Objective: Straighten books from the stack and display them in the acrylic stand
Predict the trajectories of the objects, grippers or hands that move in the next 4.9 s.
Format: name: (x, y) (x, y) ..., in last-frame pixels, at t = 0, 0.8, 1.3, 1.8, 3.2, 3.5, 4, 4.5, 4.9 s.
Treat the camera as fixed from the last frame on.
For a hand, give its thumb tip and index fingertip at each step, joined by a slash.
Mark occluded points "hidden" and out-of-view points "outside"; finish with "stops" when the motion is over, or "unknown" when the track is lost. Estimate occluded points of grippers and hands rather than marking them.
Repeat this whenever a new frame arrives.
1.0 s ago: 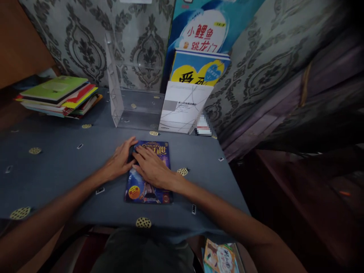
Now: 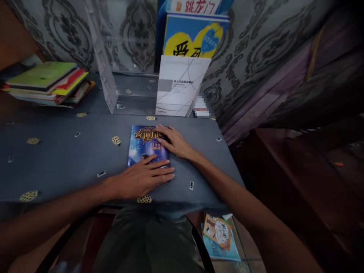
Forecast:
dark blue book with gold title: (148, 152) (148, 152) (148, 152) (148, 152) (150, 147) (149, 145) stops
left hand: (158, 185)/(176, 181) (137, 133)/(141, 132) (138, 134)/(142, 133) (138, 133)/(138, 129) (139, 126)/(142, 122) (137, 125)/(141, 122) (142, 137)/(146, 128) (143, 135)/(144, 124) (138, 133)/(144, 124)
right hand: (158, 139)/(152, 130) (130, 181)/(120, 177) (146, 174)/(137, 164) (161, 137)/(157, 130) (162, 142)/(157, 132) (163, 147)/(156, 135) (163, 146)/(156, 133) (162, 144)/(159, 129) (163, 144)/(160, 129)

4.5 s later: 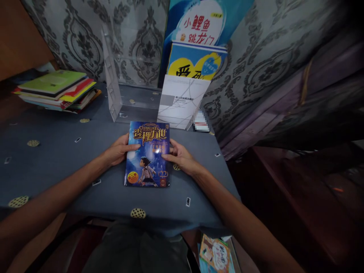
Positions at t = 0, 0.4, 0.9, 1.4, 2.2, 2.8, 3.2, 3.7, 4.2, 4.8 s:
dark blue book with gold title: (148, 154) (149, 153) (150, 151) (158, 136) (150, 171) (156, 152) (164, 136) (164, 132) (171, 117) (188, 83)
left hand: (143, 146)/(145, 135) (138, 143)/(144, 135) (140, 154)/(147, 138) (144, 143)/(150, 132) (136, 168)/(151, 167) (142, 151)/(150, 145) (154, 135)/(157, 129) (154, 120)/(159, 114) (158, 107)/(154, 115) (167, 78)/(166, 80)
right hand: (160, 156)/(158, 141) (161, 156)/(160, 140) (163, 154)/(161, 138) (175, 144)/(170, 132) (158, 161)/(147, 150) (180, 153)/(168, 146) (180, 147)/(175, 143) (185, 129)/(179, 127) (196, 107)/(191, 112) (214, 75)/(208, 68)

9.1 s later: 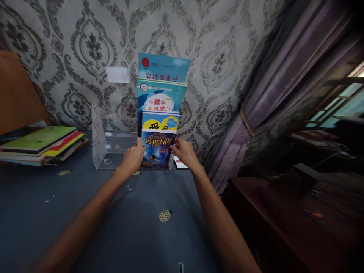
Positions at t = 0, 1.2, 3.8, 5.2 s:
green book with a girl on the cover: (39, 139) (39, 139) (28, 146) (40, 246)
left hand: (144, 147)/(141, 144) (141, 152)/(141, 143) (34, 159)/(40, 155) (91, 221)/(104, 211)
right hand: (171, 146)/(170, 144) (172, 145)/(173, 142) (154, 169)/(151, 161) (136, 212)/(129, 208)

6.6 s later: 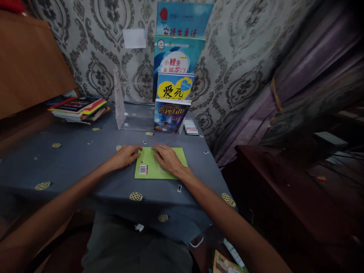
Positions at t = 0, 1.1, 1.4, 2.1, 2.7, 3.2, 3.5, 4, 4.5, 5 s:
green book with a girl on the cover: (161, 163) (161, 164) (161, 164) (161, 164) (161, 164) (161, 164) (161, 164) (161, 164) (174, 147) (164, 150)
left hand: (140, 155)/(143, 150) (132, 150)/(142, 149) (132, 150)/(143, 149) (138, 156)/(141, 149) (153, 160)/(154, 151) (186, 196)/(195, 186) (175, 186)/(179, 168) (168, 182)/(185, 177) (163, 148)/(171, 144) (155, 135)/(151, 128)
right hand: (155, 153)/(150, 152) (173, 153)/(170, 147) (146, 161)/(140, 156) (160, 166)/(153, 156) (181, 143)/(173, 144) (182, 143)/(174, 145) (182, 144)/(174, 147) (181, 144)/(173, 150) (199, 134)/(180, 147) (178, 148)/(174, 148)

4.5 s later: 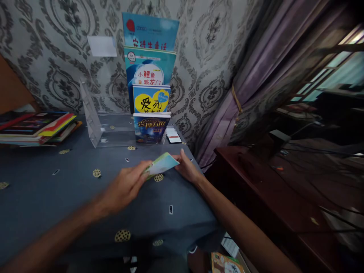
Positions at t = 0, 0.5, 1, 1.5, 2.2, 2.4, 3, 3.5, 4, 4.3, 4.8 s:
green book with a girl on the cover: (158, 165) (148, 169) (149, 175) stops
left hand: (146, 173)/(154, 164) (136, 155)/(131, 145) (128, 159)/(133, 156) (125, 161)/(132, 149) (131, 159)/(135, 154) (139, 163)/(141, 158) (159, 200)/(172, 199) (134, 159)/(140, 156) (132, 160)/(138, 157) (133, 161)/(138, 157) (131, 162)/(136, 154)
right hand: (181, 147)/(164, 161) (163, 166)/(159, 163) (161, 168)/(161, 165) (132, 171)/(126, 163) (156, 153)/(150, 151) (156, 153)/(151, 150) (156, 153)/(150, 150) (153, 159)/(149, 154) (130, 204)/(122, 200) (148, 213)/(138, 199) (147, 162)/(146, 154)

